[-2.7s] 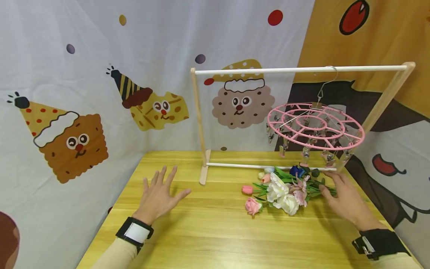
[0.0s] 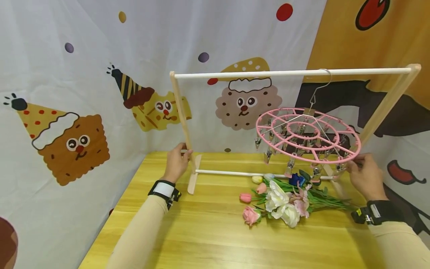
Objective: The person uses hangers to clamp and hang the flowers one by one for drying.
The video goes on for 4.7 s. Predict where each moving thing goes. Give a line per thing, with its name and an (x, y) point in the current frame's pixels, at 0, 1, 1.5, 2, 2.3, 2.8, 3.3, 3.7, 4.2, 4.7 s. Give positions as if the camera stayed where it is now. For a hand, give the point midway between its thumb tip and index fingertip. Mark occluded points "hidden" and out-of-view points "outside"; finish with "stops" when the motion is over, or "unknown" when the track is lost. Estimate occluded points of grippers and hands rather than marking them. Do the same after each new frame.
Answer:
wooden rack with white rails: (286, 73) (254, 76) (244, 77) stops
round pink clip hanger: (305, 132) (277, 134) (271, 133) stops
white iris flower: (275, 197) (275, 197) (275, 197) (275, 197) (275, 197) (275, 197) (275, 197) (275, 197) (275, 197) (230, 191)
left hand: (192, 149) (169, 153) (163, 154) (161, 154) (161, 154) (163, 156) (164, 162) (180, 172) (205, 182) (228, 188)
right hand: (360, 160) (332, 161) (324, 161) (322, 161) (322, 162) (321, 163) (314, 181) (299, 203) (296, 209) (291, 205)

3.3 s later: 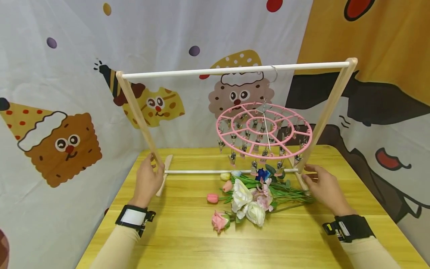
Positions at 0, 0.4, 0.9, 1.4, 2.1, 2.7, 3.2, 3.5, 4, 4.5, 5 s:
white iris flower: (241, 195) (241, 195) (241, 195) (230, 189) (206, 180) (198, 180) (225, 193) (228, 200) (237, 198) (235, 196) (231, 196)
left hand: (158, 159) (175, 169) (200, 178) (223, 183) (242, 193) (235, 187) (233, 185) (235, 181) (236, 181) (230, 180) (223, 180)
right hand: (307, 172) (292, 194) (290, 200) (285, 197) (273, 195) (284, 181) (277, 173) (265, 169) (249, 172) (236, 171) (228, 170)

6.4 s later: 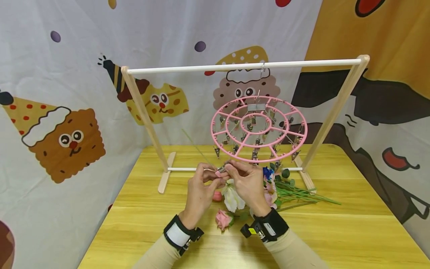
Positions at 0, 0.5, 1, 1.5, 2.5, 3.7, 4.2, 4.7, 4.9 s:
white iris flower: (232, 197) (229, 197) (232, 195) (237, 196) (258, 171) (275, 183) stops
left hand: (223, 176) (220, 174) (222, 174) (223, 175) (222, 182) (235, 207) (245, 214) (258, 215) (263, 216)
right hand: (228, 165) (226, 163) (226, 162) (229, 161) (244, 169) (277, 195) (275, 205) (287, 202) (287, 203)

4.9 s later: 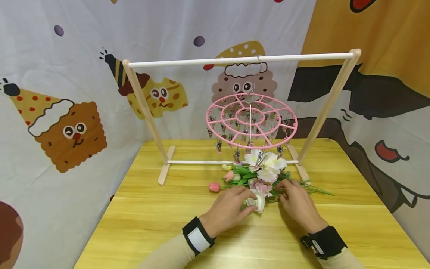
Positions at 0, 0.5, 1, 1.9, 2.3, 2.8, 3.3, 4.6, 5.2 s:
pale pink iris flower: (261, 188) (261, 188) (256, 191) hidden hidden (225, 196) (220, 190) (233, 190) (236, 192)
left hand: (259, 205) (260, 204) (256, 192) (248, 191) (244, 188) (235, 182) (224, 175) (229, 174) (232, 174)
right hand: (282, 194) (281, 196) (273, 196) (251, 192) (252, 191) (264, 179) (252, 165) (235, 156) (233, 157)

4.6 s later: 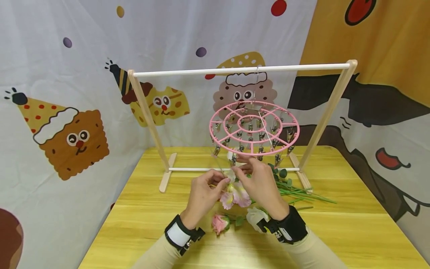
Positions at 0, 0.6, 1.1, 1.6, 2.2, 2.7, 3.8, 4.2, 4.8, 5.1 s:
pale pink iris flower: (235, 196) (238, 198) (241, 197) (245, 195) (246, 195) (242, 194) (214, 165) stops
left hand: (230, 181) (234, 181) (236, 180) (239, 178) (239, 178) (236, 176) (223, 174) (217, 180) (225, 194) (229, 197)
right hand: (236, 163) (235, 163) (239, 162) (240, 162) (238, 162) (238, 164) (269, 190) (284, 206) (288, 207) (289, 204)

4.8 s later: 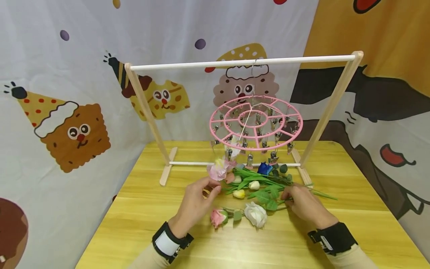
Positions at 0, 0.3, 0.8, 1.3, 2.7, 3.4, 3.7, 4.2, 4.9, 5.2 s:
white rose with leaves: (255, 214) (254, 214) (243, 207) (229, 201) hidden (222, 207) (227, 199) (231, 195) (243, 190) (243, 190)
left hand: (223, 189) (226, 192) (230, 191) (236, 186) (241, 195) (236, 187) (234, 181) (234, 179) (240, 176) (240, 175)
right hand: (287, 203) (288, 200) (283, 195) (273, 192) (252, 192) (266, 170) (258, 170) (246, 165) (245, 160) (247, 160)

